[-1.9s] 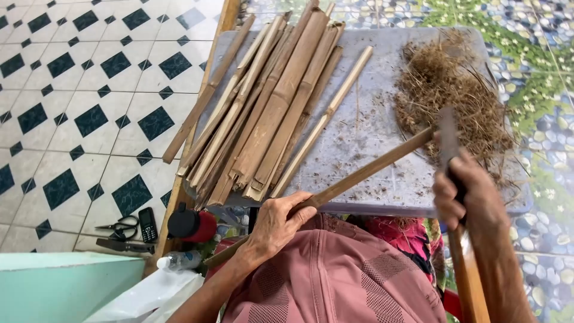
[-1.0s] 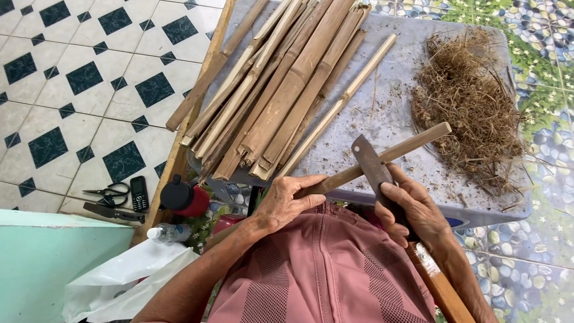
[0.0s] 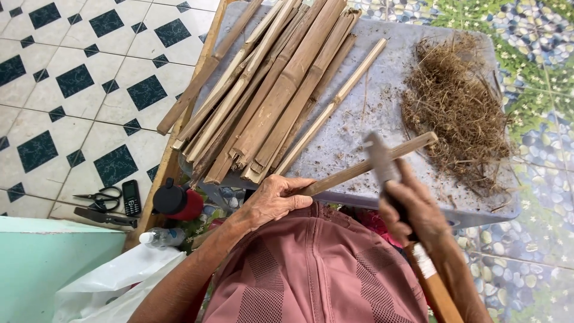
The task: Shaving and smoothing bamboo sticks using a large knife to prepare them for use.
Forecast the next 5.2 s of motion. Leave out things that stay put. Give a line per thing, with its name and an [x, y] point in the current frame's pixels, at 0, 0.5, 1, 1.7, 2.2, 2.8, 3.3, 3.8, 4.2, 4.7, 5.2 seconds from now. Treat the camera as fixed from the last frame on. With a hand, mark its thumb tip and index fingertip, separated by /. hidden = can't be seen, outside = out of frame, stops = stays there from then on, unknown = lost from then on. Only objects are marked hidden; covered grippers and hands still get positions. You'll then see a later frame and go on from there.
flat bamboo strip: [316, 188] [307, 185] [321, 183] [317, 182] [321, 178] [326, 175] [326, 184] [328, 182] [327, 185] [327, 179] [325, 188]
large knife with wooden handle: [410, 235] [489, 218] [369, 246] [375, 247] [359, 251] [366, 245] [397, 232] [380, 243] [398, 235] [375, 245] [387, 234]
left hand: [311, 203]/[315, 177] [300, 200]/[306, 177] [318, 196]/[322, 180] [315, 193]/[315, 182] [315, 191]/[313, 176] [310, 194]/[318, 186] [315, 195]/[319, 199] [315, 192]/[325, 188] [313, 195]/[323, 191] [315, 193]/[327, 186] [318, 200]/[327, 190]
right hand: [393, 187]/[394, 152] [492, 160]/[482, 136] [341, 207]/[334, 172] [349, 205]/[349, 170] [332, 211]/[323, 179] [340, 206]/[329, 177] [373, 187]/[369, 161] [354, 201]/[350, 167] [375, 191]/[368, 160] [345, 203]/[338, 173] [362, 197]/[355, 161]

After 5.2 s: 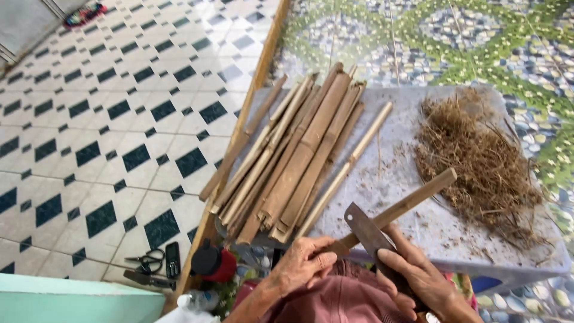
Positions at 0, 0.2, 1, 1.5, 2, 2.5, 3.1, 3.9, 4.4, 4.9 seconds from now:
flat bamboo strip: [343, 245] [342, 248] [332, 243] [340, 236] [344, 241] [344, 242] [344, 240] [339, 244] [336, 247] [335, 235]
large knife with wooden handle: [409, 292] [429, 268] [514, 266] [405, 303] [458, 288] [459, 293] [438, 297] [430, 294] [467, 277] [413, 294]
left hand: [336, 257]/[346, 247] [338, 259]/[347, 255] [327, 253]/[336, 241] [335, 250]/[337, 228] [335, 253]/[336, 234] [336, 254]/[338, 234] [337, 248]/[346, 243] [332, 248]/[339, 252] [330, 254]/[338, 255] [333, 241]/[332, 252]
right hand: [378, 253]/[370, 218] [409, 236]/[404, 208] [505, 218]/[512, 219] [377, 263]/[366, 226] [436, 233]/[429, 201] [431, 233]/[428, 206] [409, 241]/[399, 209] [401, 243]/[397, 216] [442, 218]/[433, 194] [384, 247]/[379, 214]

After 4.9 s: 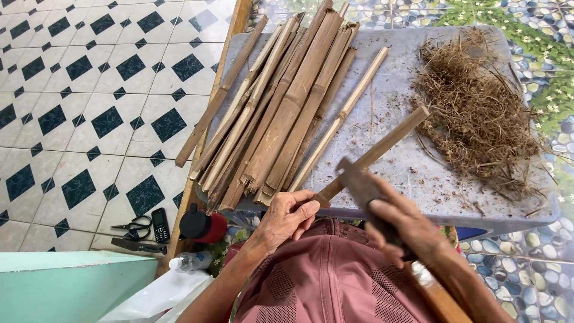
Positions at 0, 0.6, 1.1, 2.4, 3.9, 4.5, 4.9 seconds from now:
flat bamboo strip: [323, 197] [321, 200] [323, 203] [327, 193] [293, 77] [307, 154] [323, 167]
large knife with wooden handle: [404, 254] [412, 246] [415, 247] [387, 259] [498, 231] [421, 266] [431, 242]
left hand: [320, 204]/[320, 216] [315, 206]/[324, 209] [318, 209]/[326, 210] [325, 201]/[326, 201] [287, 167]/[293, 157] [306, 155]/[300, 136] [320, 178]/[330, 151]
right hand: [376, 208]/[370, 172] [386, 198]/[382, 164] [391, 198]/[387, 163] [358, 215]/[352, 181] [492, 172]/[479, 149] [396, 223]/[383, 180] [418, 198]/[418, 170]

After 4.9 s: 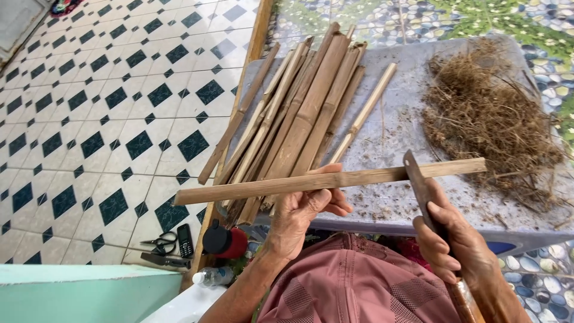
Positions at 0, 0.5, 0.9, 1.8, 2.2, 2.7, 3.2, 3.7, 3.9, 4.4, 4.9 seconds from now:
flat bamboo strip: [332, 180] [372, 215] [365, 209] [362, 212] [360, 212] [352, 215] [334, 231] [337, 219] [343, 218] [341, 221] [341, 223]
large knife with wooden handle: [446, 254] [463, 256] [454, 267] [432, 271] [417, 279] [414, 281] [494, 256] [463, 246] [418, 245] [382, 236] [374, 226]
left hand: [329, 191]/[339, 165] [333, 229]/[363, 202] [342, 229]/[352, 218] [346, 231]/[353, 214] [344, 230]/[350, 218] [341, 231]/[348, 217] [326, 240]/[335, 228] [333, 229]/[337, 229] [341, 229]/[341, 229] [339, 227]/[343, 230] [340, 227]/[348, 225]
right hand: [431, 209]/[428, 182] [448, 203]/[446, 171] [434, 214]/[432, 171] [403, 222]/[396, 192] [389, 233]/[379, 199] [378, 236]/[360, 211] [470, 194]/[460, 174] [440, 202]/[433, 204] [402, 215]/[395, 184] [377, 228]/[373, 202] [378, 223]/[376, 205]

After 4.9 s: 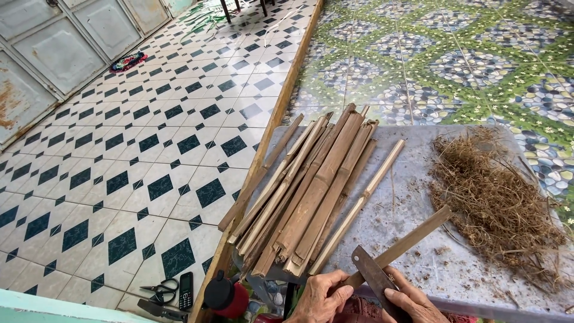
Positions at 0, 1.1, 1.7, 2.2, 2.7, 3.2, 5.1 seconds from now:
flat bamboo strip: [353, 282] [354, 283] [354, 284] [359, 274] [361, 275] [357, 280] [355, 270]
large knife with wooden handle: [384, 289] [383, 289] [383, 290] outside outside [520, 320] [364, 285]
left hand: [352, 285]/[359, 284] [352, 287]/[361, 281] [353, 288]/[362, 279] [358, 282]/[360, 272] [351, 290]/[347, 271] [346, 291]/[347, 278] [349, 273]/[357, 262]
right hand: [389, 286]/[386, 268] [388, 291]/[386, 270] [390, 289]/[386, 271] [390, 295]/[375, 261] [437, 270]/[424, 245] [498, 256]/[491, 228] [376, 289]/[367, 265]

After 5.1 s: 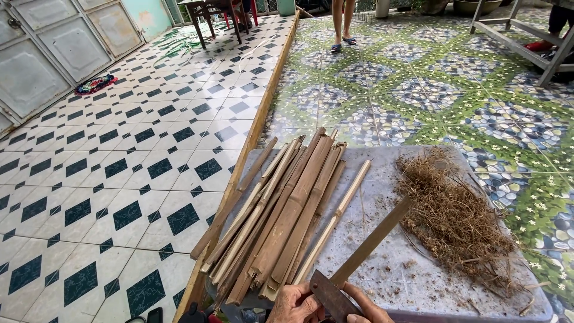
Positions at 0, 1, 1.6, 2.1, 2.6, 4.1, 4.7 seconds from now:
flat bamboo strip: [328, 289] [321, 292] [327, 285] [344, 270] [342, 270] [334, 274] [333, 280]
large knife with wooden handle: [339, 303] [345, 295] [363, 309] outside outside outside outside
left hand: [323, 293]/[330, 280] [323, 305]/[328, 279] [324, 299]/[326, 278] [324, 299]/[322, 278] [320, 301]/[322, 280] [316, 298]/[312, 274] [315, 299]/[314, 280]
right hand: [350, 306]/[341, 283] [357, 300]/[346, 279] [360, 300]/[349, 272] [346, 310]/[336, 277] [356, 308]/[347, 276] [350, 308]/[345, 274] [402, 271]/[397, 242]

